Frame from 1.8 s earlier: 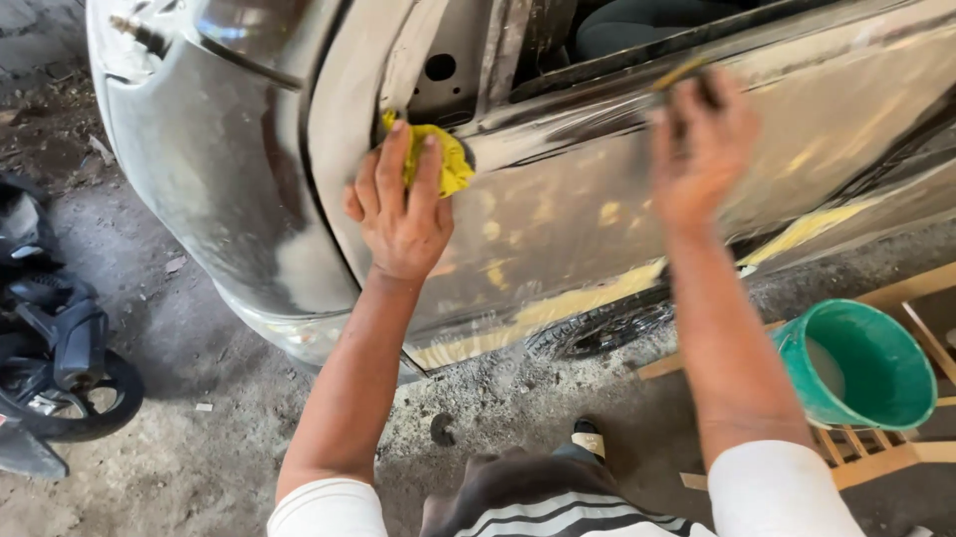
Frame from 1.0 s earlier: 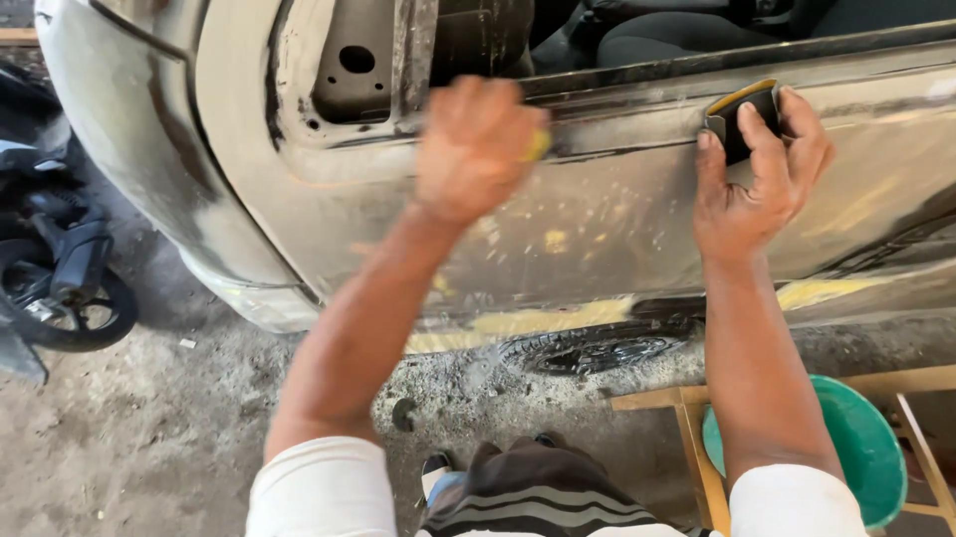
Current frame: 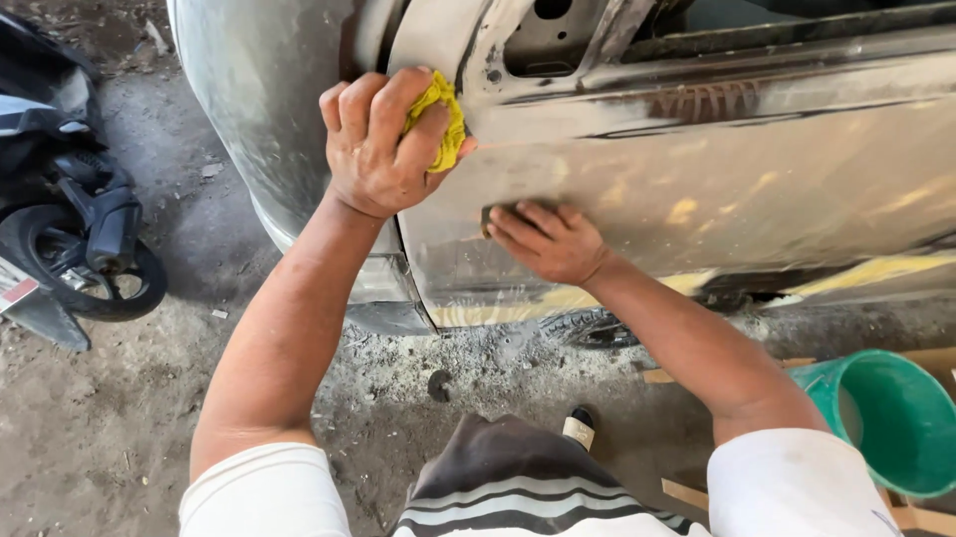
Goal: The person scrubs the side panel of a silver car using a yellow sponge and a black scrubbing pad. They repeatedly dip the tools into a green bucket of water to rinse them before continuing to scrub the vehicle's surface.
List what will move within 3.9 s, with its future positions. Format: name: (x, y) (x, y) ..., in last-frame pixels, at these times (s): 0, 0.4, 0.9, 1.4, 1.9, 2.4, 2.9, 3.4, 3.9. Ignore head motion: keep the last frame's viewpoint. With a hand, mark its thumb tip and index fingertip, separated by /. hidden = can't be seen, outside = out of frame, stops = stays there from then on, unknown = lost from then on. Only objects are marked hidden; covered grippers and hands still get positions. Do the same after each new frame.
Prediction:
yellow and grey sponge cloth: (436, 121) (436, 141) (438, 140) (435, 143) (517, 146) (524, 136) (542, 133) (766, 85) (696, 101)
black scrubbing pad block: (499, 221) (501, 244) (512, 254) (532, 241) (574, 208) (567, 173) (606, 126) (644, 162) (584, 201)
left hand: (472, 136)/(442, 105) (467, 156)/(445, 128) (468, 157)/(446, 127) (476, 149)/(442, 129) (546, 135)/(523, 119) (549, 120)/(527, 108) (568, 106)/(539, 105) (751, 67)/(765, 47) (691, 87)/(687, 79)
right hand: (504, 231)/(495, 212) (499, 255)/(481, 239) (511, 262)/(496, 250) (540, 256)/(517, 246) (587, 219)/(572, 211) (578, 202)/(562, 190) (606, 175)/(597, 161) (627, 190)/(628, 170) (602, 210)/(597, 199)

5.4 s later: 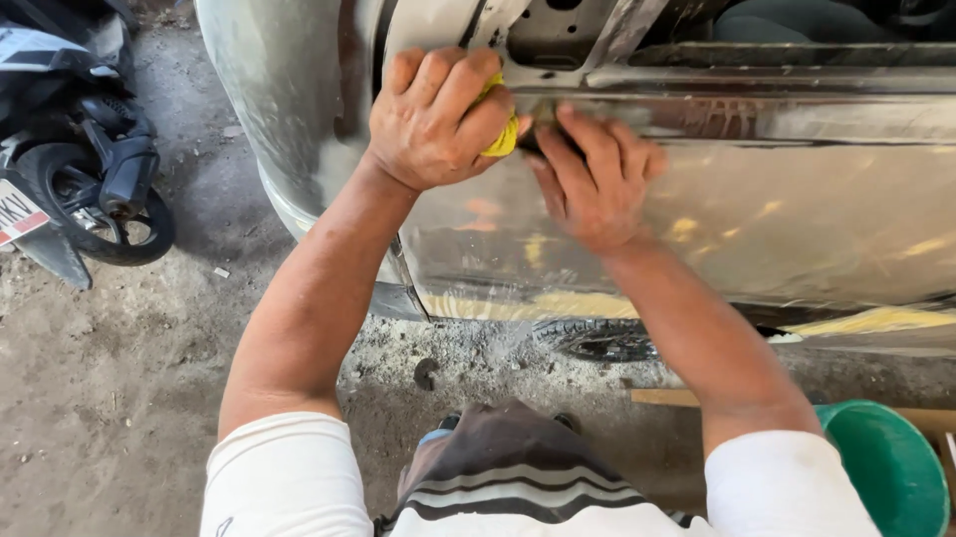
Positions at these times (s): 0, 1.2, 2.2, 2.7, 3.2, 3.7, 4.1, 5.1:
yellow and grey sponge cloth: (499, 127) (478, 123) (474, 137) (482, 133) (476, 123) (475, 114) (474, 117) (778, 124)
black scrubbing pad block: (544, 127) (435, 247) (453, 198) (441, 192) (435, 215) (502, 236) (575, 170) (592, 233)
left hand: (510, 118)/(491, 102) (493, 121)/(473, 93) (484, 125)/(467, 100) (493, 119)/(476, 91) (486, 106)/(474, 79) (483, 107)/(464, 79) (487, 106)/(464, 82) (768, 102)/(771, 88)
right hand: (525, 178)/(521, 154) (438, 274)/(424, 258) (456, 231)/(439, 212) (436, 225)/(429, 205) (453, 230)/(440, 217) (516, 250)/(500, 236) (567, 205)/(565, 189) (589, 260)/(567, 248)

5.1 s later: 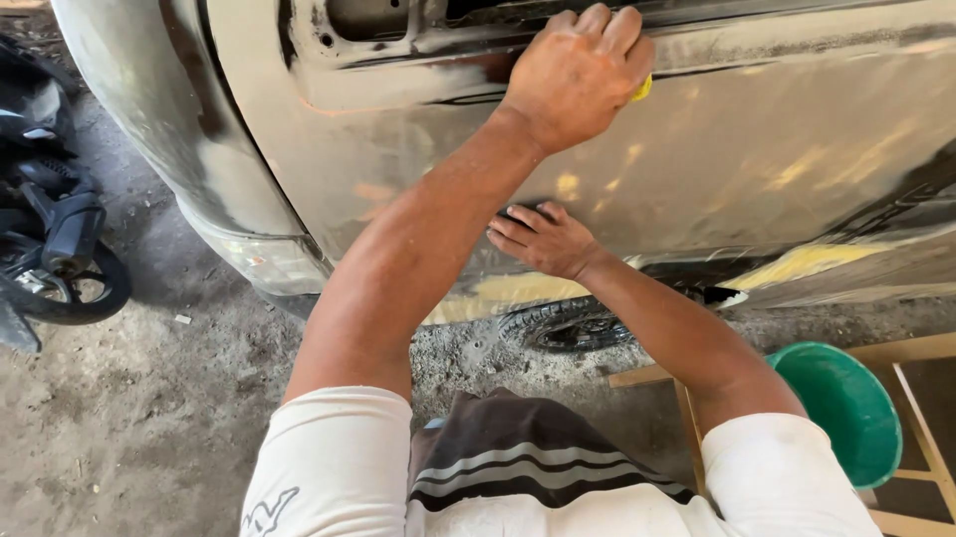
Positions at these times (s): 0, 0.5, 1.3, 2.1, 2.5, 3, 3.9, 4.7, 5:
yellow and grey sponge cloth: (639, 87) (584, 83) (496, 74) (580, 234) (722, 268) (745, 306) (670, 362) hidden hidden
black scrubbing pad block: (515, 218) (513, 198) (521, 223) (628, 258) (755, 302) (767, 329) (690, 367) (714, 346) (681, 359)
left hand: (627, 67)/(624, 53) (587, 67)/(569, 60) (503, 62)/(483, 45) (587, 185)/(600, 203) (749, 226)/(745, 245) (769, 284)/(765, 290) (689, 351)/(677, 345) (705, 339)/(703, 342) (680, 342)/(677, 341)
right hand: (516, 244)/(494, 235) (535, 216)/(510, 209) (532, 230)/(511, 220) (668, 264)/(641, 239) (788, 313)/(767, 288) (783, 341)/(778, 325) (705, 364)/(700, 367) (711, 339)/(739, 343) (700, 362)/(698, 363)

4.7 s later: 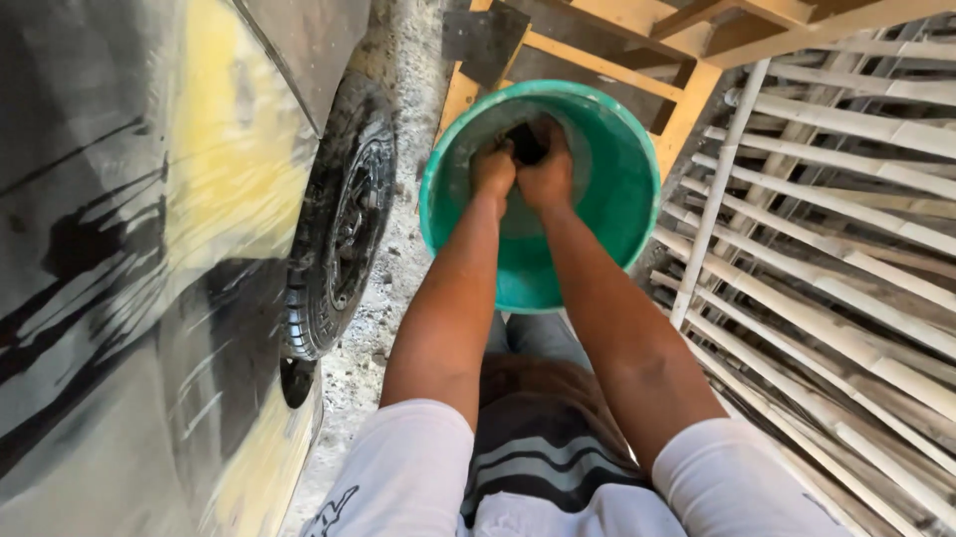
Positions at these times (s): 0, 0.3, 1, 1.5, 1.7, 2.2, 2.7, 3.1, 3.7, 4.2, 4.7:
yellow and grey sponge cloth: hidden hidden hidden hidden (530, 232) (527, 216) (524, 199) (514, 220) (541, 221) (568, 243) (573, 266)
black scrubbing pad block: (526, 142) (518, 167) (509, 149) (495, 162) (492, 163) (483, 163) (487, 188) (478, 191) (512, 208) (540, 226) (547, 258)
left hand: (511, 140)/(513, 137) (497, 151)/(494, 146) (516, 161)/(503, 151) (505, 160)/(479, 166) (506, 156)/(481, 158) (492, 155)/(474, 171) (494, 181)/(490, 188) (489, 193)/(482, 206) (520, 213)/(520, 216) (545, 236)/(544, 239) (564, 257)/(546, 255)
right hand: (515, 150)/(541, 116) (535, 153)/(534, 151) (543, 155)/(541, 151) (498, 212)/(516, 193) (522, 186)/(524, 168) (532, 183)/(530, 175) (543, 185)/(538, 177) (528, 209)/(526, 200) (536, 195)/(530, 195) (572, 215)/(560, 216) (574, 235)/(563, 241)

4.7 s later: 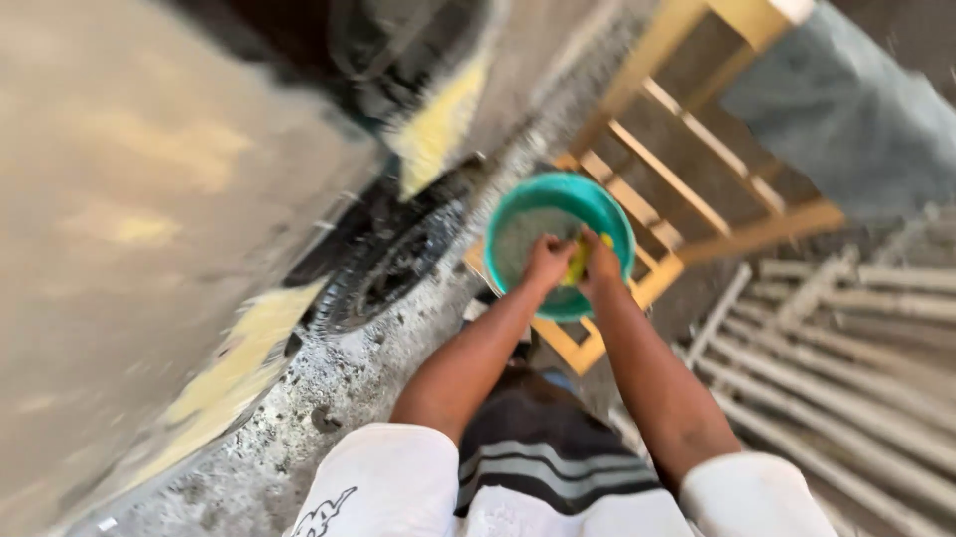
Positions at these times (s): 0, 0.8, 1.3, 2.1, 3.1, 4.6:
yellow and grey sponge cloth: (581, 255) (167, 51) outside outside outside outside
black scrubbing pad block: (562, 243) outside outside outside (65, 82) (249, 91)
left hand: (576, 245)/(562, 243) (45, 281)/outside outside outside (111, 152)/(73, 105) (253, 129)/(244, 81)
right hand: (589, 226)/(579, 232) (135, 78)/outside outside outside outside outside

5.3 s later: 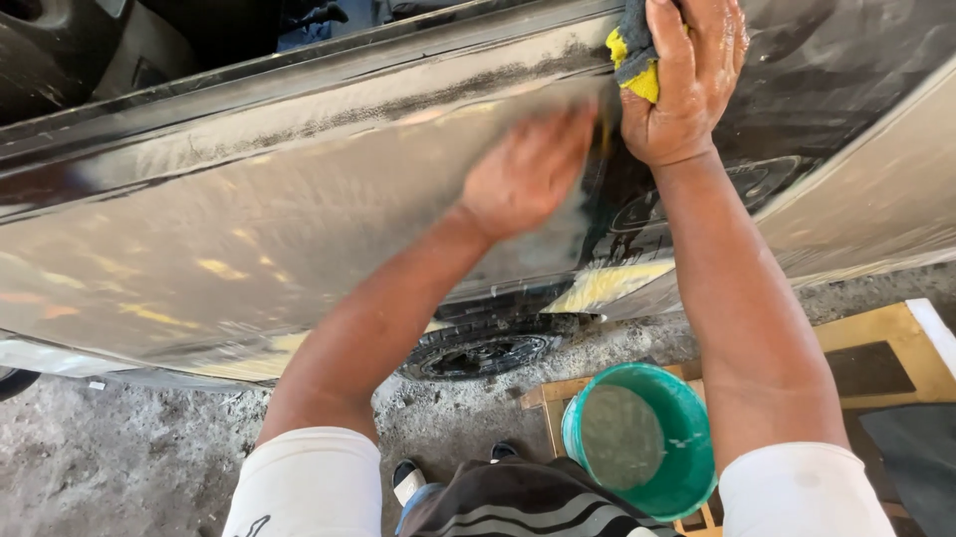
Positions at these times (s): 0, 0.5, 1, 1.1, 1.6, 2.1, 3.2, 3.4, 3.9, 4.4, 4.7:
yellow and grey sponge cloth: (636, 54) (637, 60) (651, 62) (659, 63) (665, 68) (658, 74) (653, 124) (647, 143) (593, 121) (574, 146) (554, 161)
black scrubbing pad block: (592, 127) (590, 189) (602, 152) (580, 239) (599, 232) (551, 149) (549, 205) (505, 249) (479, 256) (463, 259) (447, 196)
left hand: (565, 181)/(581, 147) (561, 223)/(573, 190) (573, 199)/(586, 172) (555, 264)/(559, 244) (573, 259)/(587, 231) (529, 186)/(547, 163) (522, 239)/(537, 212) (489, 265)/(506, 244) (470, 260)/(484, 250) (459, 266)/(473, 251) (430, 214)/(437, 201)
right hand: (622, 72)/outside (623, 75)/(658, 4) (636, 72)/(677, 14) (640, 71)/(682, 13) (641, 69)/(688, 15) (640, 79)/(686, 20) (618, 151)/(676, 107) (611, 167)/(667, 126) (563, 152)/(590, 103) (543, 179)/(571, 130) (528, 194)/(542, 152)

